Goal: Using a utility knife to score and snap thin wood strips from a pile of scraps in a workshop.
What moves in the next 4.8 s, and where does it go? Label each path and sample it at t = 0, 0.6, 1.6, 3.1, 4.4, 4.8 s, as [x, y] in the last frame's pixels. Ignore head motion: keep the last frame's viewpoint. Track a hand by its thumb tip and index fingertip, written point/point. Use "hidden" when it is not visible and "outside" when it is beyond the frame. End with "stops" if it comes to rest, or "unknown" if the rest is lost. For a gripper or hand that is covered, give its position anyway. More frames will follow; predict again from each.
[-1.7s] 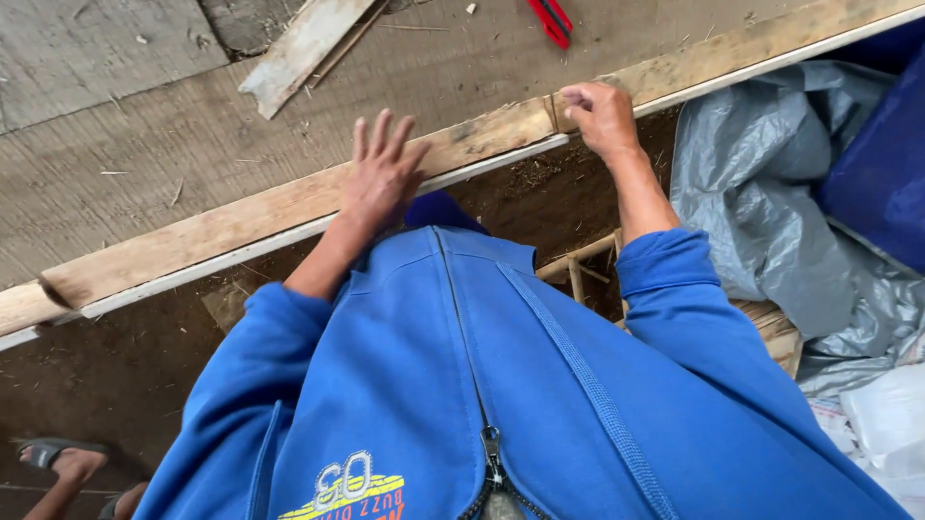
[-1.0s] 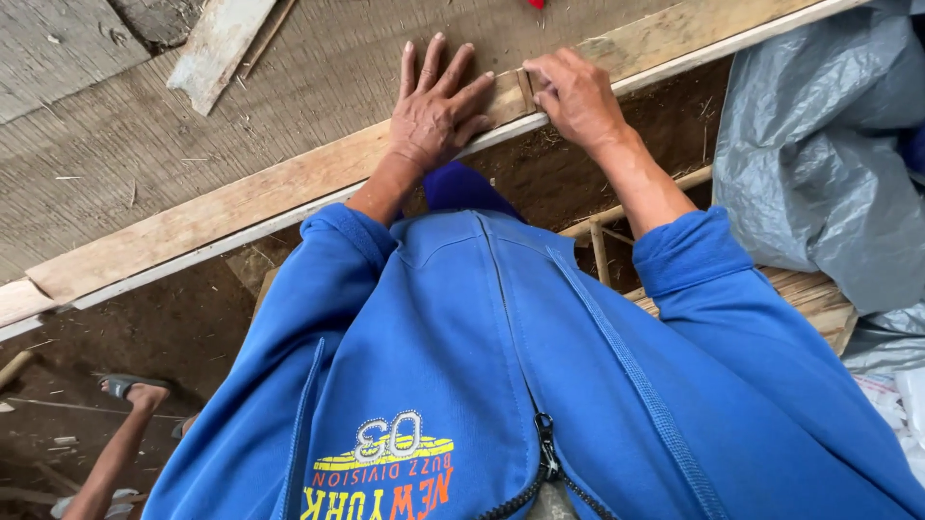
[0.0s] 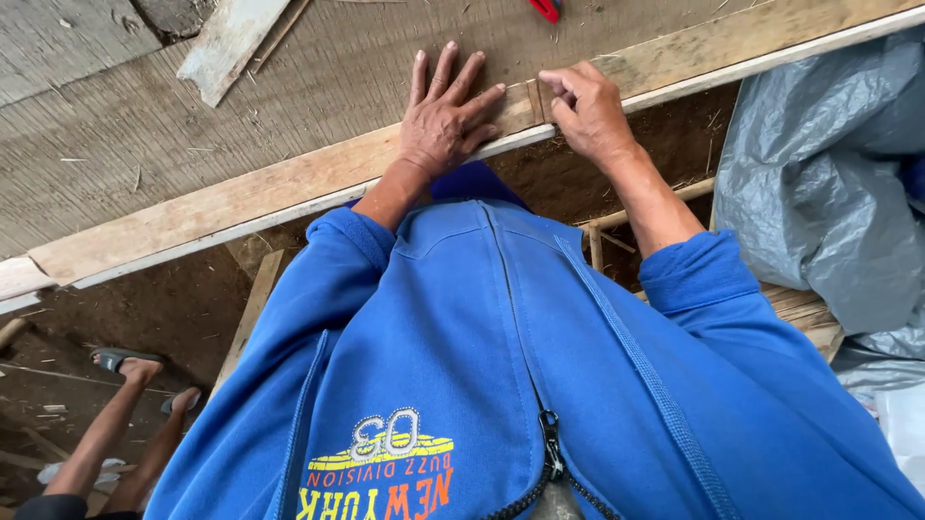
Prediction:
left hand: [501, 130]/[502, 87] [495, 131]/[502, 86] [498, 133]/[499, 81] [276, 131]/[211, 100] [6, 264]/outside outside
right hand: [562, 97]/[543, 76] [556, 102]/[536, 78] [542, 100]/[546, 84] [548, 62]/[555, 48] [319, 174]/[330, 160] [327, 162]/[333, 152]

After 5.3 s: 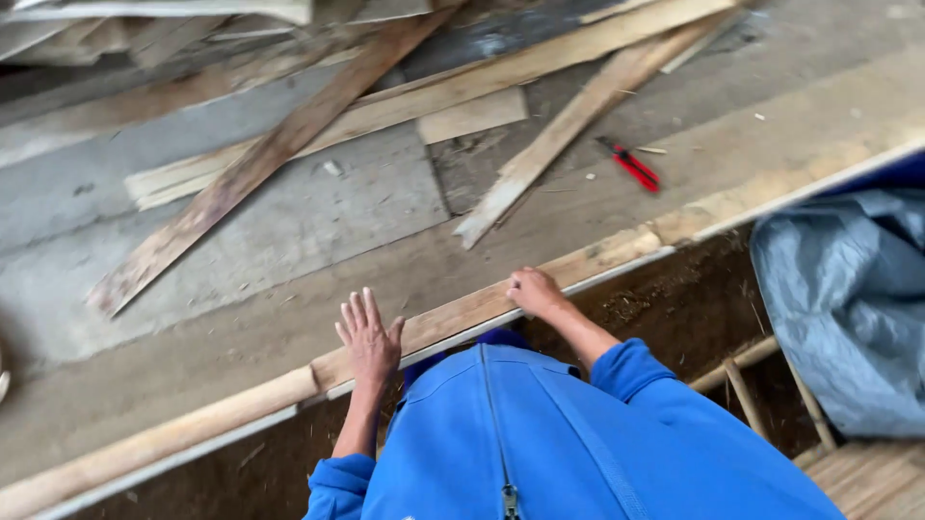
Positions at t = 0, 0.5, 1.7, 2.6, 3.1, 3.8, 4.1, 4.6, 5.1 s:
red utility knife: [630, 165] [630, 165] [630, 165] [630, 165] [630, 165] [630, 165] [627, 166] [641, 171] [485, 36]
long reddish-brown wood strip: [275, 152] [275, 152] [275, 152] [275, 152] [317, 155] [344, 150] [338, 156] [335, 148] [325, 167]
left hand: [405, 321]/[366, 292] [458, 312]/[427, 278] [288, 38]/[297, 60] [317, 54]/[274, 43] [355, 116]/[339, 96] [377, 120]/[355, 106] [380, 130]/[359, 106] [376, 123]/[351, 101] [248, 85]/[206, 86]
right hand: [509, 291]/[513, 291] [530, 288]/[528, 284] [384, 24]/[385, 32] [386, 20]/outside [418, 83]/[411, 63] [650, 146]/[650, 129] [623, 177]/[631, 150] [629, 176]/[638, 166] [462, 8]/[478, 6]

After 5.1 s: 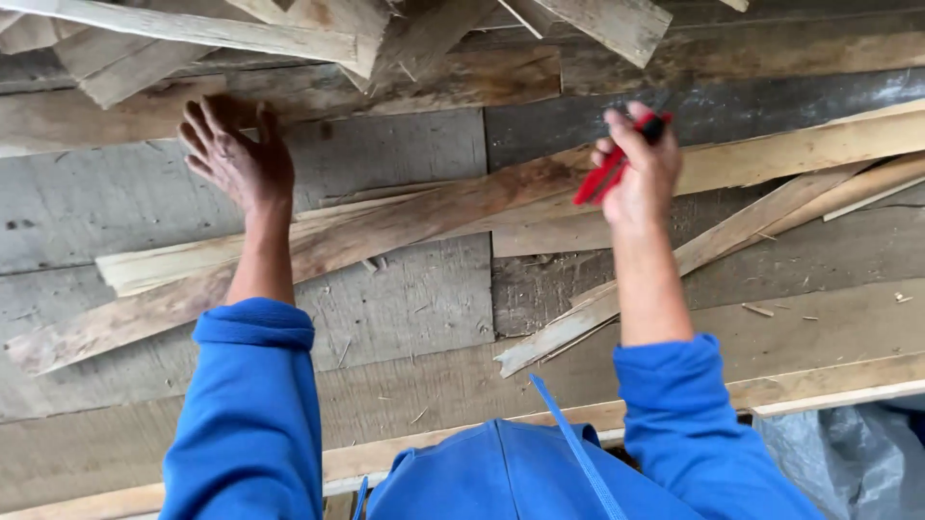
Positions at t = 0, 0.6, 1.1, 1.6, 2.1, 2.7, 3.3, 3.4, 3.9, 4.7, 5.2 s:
red utility knife: [624, 156] [555, 126] [567, 149] [566, 132] [570, 102] [568, 108] [574, 111] [572, 116] [575, 110] [334, 235] [259, 134]
short dark-mottled wood strip: [397, 84] [409, 85] [444, 155] [403, 147] [372, 96] [412, 90] [427, 80] [430, 77] [408, 75] [399, 74] [398, 77]
left hand: [261, 105]/[197, 98] [242, 107]/[227, 104] [258, 207]/[251, 200] [257, 182]/[231, 174] [236, 119]/[207, 99] [245, 109]/[250, 101] [267, 133]/[233, 101] [261, 132]/[235, 102] [245, 124]/[235, 104] [245, 122]/[239, 94] [236, 119]/[230, 92]
right hand: [611, 119]/[633, 108] [540, 125]/[554, 95] [552, 123]/[570, 120] [541, 127]/[559, 103] [545, 102]/[559, 84] [548, 107]/[565, 87] [556, 101]/[573, 87] [555, 102]/[574, 81] [557, 97]/[579, 73] [335, 235]/[352, 182] [270, 142]/[269, 95]

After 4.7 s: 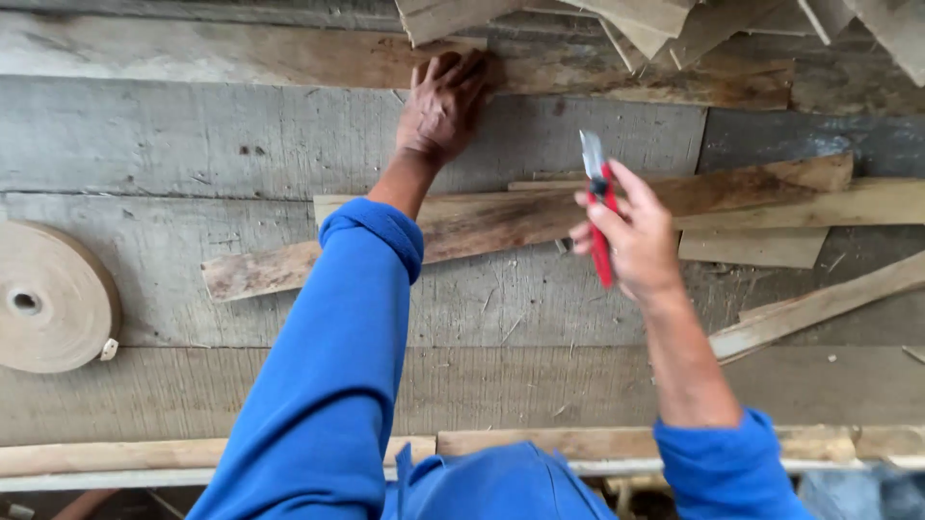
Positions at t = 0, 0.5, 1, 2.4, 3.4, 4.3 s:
red utility knife: [598, 207] [523, 104] [517, 91] [521, 117] [517, 89] [516, 117]
short dark-mottled wood strip: [619, 72] [603, 67] [596, 65] [595, 64] [593, 75] hidden
left hand: [489, 92]/[490, 64] [485, 87]/[486, 61] [480, 90]/[486, 60] [482, 82]/[484, 67] [478, 88]/[477, 84] unknown
right hand: [593, 208]/[610, 160] [520, 113]/[532, 68] [512, 105]/[525, 60] [513, 134]/[531, 92] [512, 100]/[521, 59] [513, 141]/[526, 94]

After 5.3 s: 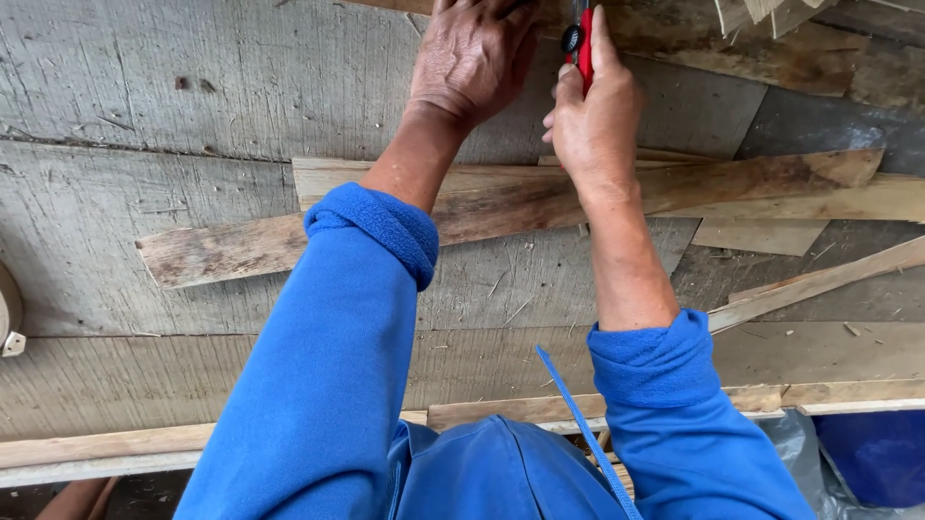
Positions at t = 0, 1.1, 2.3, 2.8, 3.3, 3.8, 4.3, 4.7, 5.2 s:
red utility knife: [580, 46] [560, 100] [589, 34] [588, 34] [571, 74] [562, 114] [611, 255] [643, 396] [753, 381]
short dark-mottled wood strip: [687, 38] [688, 37] [689, 31] [688, 32] [687, 34] [699, 28] [719, 39] [709, 42] [734, 195]
left hand: [534, 28]/[536, 11] [535, 27]/[536, 22] [536, 23]/outside [534, 23]/outside [535, 26]/[544, 2] [536, 26]/outside [544, 38]/outside [534, 25]/outside [585, 211]/[571, 200]
right hand: [569, 70]/[600, 7] [549, 124]/[580, 70] [584, 58]/outside [580, 55]/outside [564, 94]/[585, 34] [551, 132]/[577, 76] [593, 274]/[596, 255] [630, 405]/[629, 385] [733, 378]/[730, 373]

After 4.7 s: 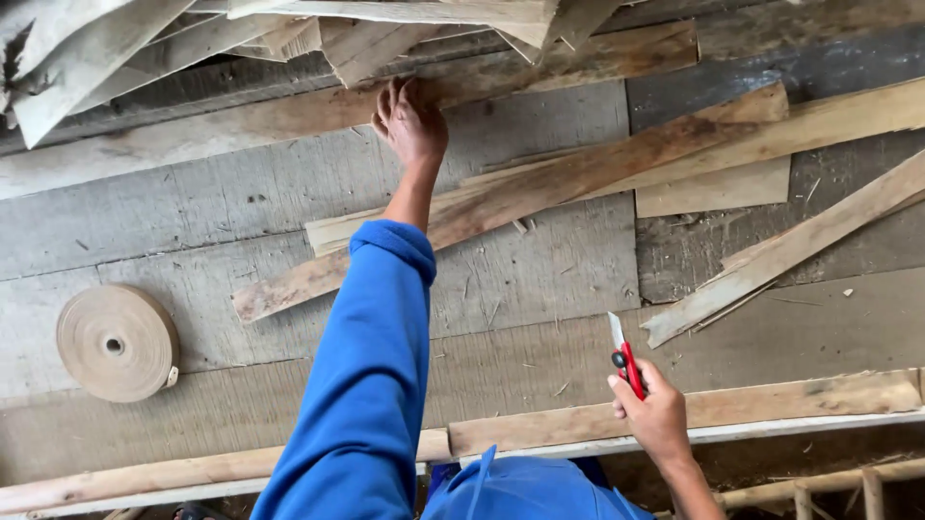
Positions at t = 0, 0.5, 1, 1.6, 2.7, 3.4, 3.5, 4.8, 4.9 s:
red utility knife: [627, 367] [728, 319] [845, 300] [802, 330] [692, 321] [734, 337] [720, 336] [731, 272] [736, 242]
short dark-mottled wood strip: [549, 66] [576, 146] [656, 318] [627, 351] [523, 397] [562, 358] [554, 360] [553, 260] [561, 228]
left hand: [423, 103]/[416, 80] [453, 188]/[447, 186] [474, 365]/[484, 359] [456, 381]/[471, 401] [377, 470]/[379, 464] outside outside [389, 382]/[383, 368] [409, 324]/[402, 307]
right hand: [612, 376]/[613, 360] [702, 320]/[704, 317] [813, 277]/[829, 274] [770, 315]/[785, 323] [652, 326]/[673, 322] [692, 336]/[712, 333] [679, 335]/[699, 332] [695, 259]/[702, 261] [701, 230]/[708, 233]

